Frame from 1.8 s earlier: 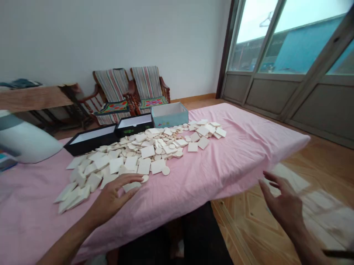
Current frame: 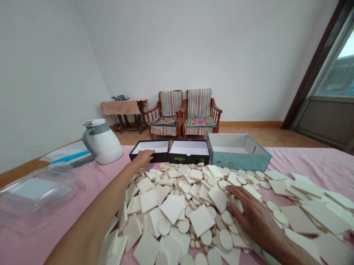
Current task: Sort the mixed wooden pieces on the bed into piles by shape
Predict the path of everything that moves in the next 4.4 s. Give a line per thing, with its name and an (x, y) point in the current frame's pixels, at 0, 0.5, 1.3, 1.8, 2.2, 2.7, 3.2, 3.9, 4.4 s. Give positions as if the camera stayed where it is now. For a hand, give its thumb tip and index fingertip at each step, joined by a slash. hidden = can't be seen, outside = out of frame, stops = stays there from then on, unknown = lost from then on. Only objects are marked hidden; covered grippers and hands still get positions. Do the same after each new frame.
right hand: (230, 202)/(225, 189) (231, 199)/(226, 189) (263, 190)/(263, 173) (268, 185)/(260, 174) (260, 187)/(250, 172) (260, 191)/(249, 175) (251, 195)/(240, 180) (238, 178)/(232, 178) (272, 189)/(261, 186)

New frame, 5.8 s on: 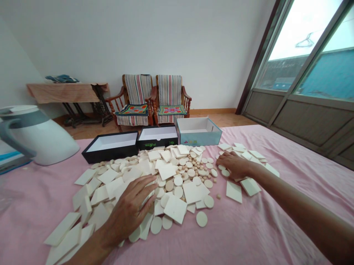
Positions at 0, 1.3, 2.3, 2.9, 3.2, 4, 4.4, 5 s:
square wooden tile: (175, 208) (175, 208) (175, 208) (175, 208) (176, 231) (175, 225) (166, 198) (235, 153)
square wooden tile: hidden hidden (193, 153) (197, 155) (196, 153) (230, 149) (237, 152) hidden
left hand: (153, 196)/(160, 186) (154, 199)/(162, 191) (155, 202)/(163, 194) (162, 214)/(168, 202) (173, 250)/(180, 217) (169, 238)/(179, 212) (166, 207)/(165, 186) (158, 198)/(162, 184)

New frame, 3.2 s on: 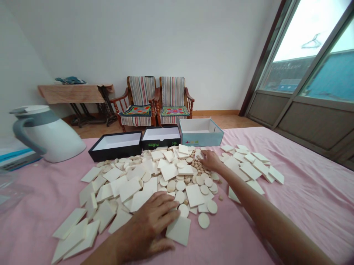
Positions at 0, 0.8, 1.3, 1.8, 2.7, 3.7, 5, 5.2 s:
square wooden tile: (179, 230) (178, 224) (169, 197) (238, 155) hidden hidden hidden hidden
square wooden tile: (199, 154) (233, 150) (240, 153) hidden hidden hidden hidden hidden
left hand: (175, 248)/(182, 216) (172, 236)/(181, 211) (169, 206)/(168, 185) (161, 196)/(165, 183) (159, 197)/(166, 188) (158, 199)/(166, 192) stops
right hand: (201, 161)/(200, 155) (238, 147)/(235, 142) (172, 192)/(168, 186) (234, 153)/(233, 149) (237, 167)/(234, 156) (189, 155)/(186, 150) (197, 153)/(198, 150) (201, 153)/(201, 152)

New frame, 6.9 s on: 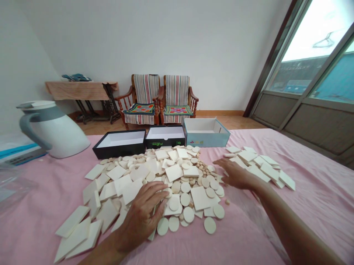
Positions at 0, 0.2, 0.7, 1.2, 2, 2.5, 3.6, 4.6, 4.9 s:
right hand: (225, 176)/(214, 164) (220, 182)/(208, 168) (214, 178)/(205, 172) (192, 174)/(182, 165) (211, 180)/(204, 178) (177, 178)/(175, 167) (186, 158)/(188, 154) (203, 140)/(200, 133) (199, 137)/(198, 138)

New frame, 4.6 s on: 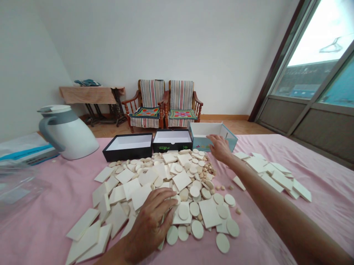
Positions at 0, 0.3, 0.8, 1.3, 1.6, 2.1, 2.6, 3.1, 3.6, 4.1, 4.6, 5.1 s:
square wooden tile: hidden hidden (199, 153) (202, 151) (242, 155) hidden hidden hidden hidden hidden hidden hidden
square wooden tile: hidden hidden hidden (184, 159) (184, 159) (183, 159) (232, 149) (254, 159) (254, 159) hidden hidden hidden
square wooden tile: hidden hidden hidden hidden hidden hidden (185, 159) (185, 159) (184, 157) (252, 153) hidden hidden
right hand: (211, 145)/(208, 137) (207, 141)/(205, 143) (199, 156)/(201, 152) (210, 154)/(206, 150) (242, 158)/(246, 154) (189, 152)/(184, 152) (237, 150)/(236, 150) (192, 161)/(193, 157) (184, 160)/(188, 156) (251, 156)/(258, 152) (235, 155)/(233, 151) (185, 186)/(177, 177)

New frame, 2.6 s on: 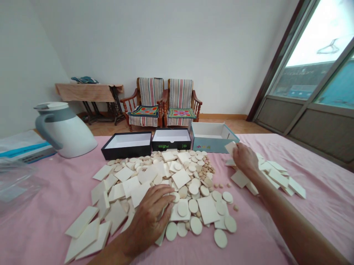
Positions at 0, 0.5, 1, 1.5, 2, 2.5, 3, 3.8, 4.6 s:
square wooden tile: (181, 178) (181, 178) (181, 178) (181, 178) (181, 178) (179, 177) (236, 153) hidden hidden
square wooden tile: (231, 148) (252, 158) (252, 158) hidden hidden hidden hidden hidden hidden
square wooden tile: (184, 157) (184, 157) (183, 155) (250, 152) hidden hidden hidden hidden hidden
left hand: (170, 204)/(178, 199) (170, 205)/(178, 200) (170, 204)/(177, 199) (171, 202)/(178, 197) (171, 202)/(178, 197) (170, 203)/(177, 198) (171, 203)/(178, 198) (185, 232)/(191, 218) (181, 216)/(188, 208)
right hand: (235, 148)/(234, 149) (191, 159)/(192, 155) (183, 158)/(187, 155) (249, 154)/(256, 151) (233, 153)/(232, 149) (184, 184)/(176, 175) (235, 156)/(238, 151) (214, 216)/(204, 194) (224, 187)/(222, 185)

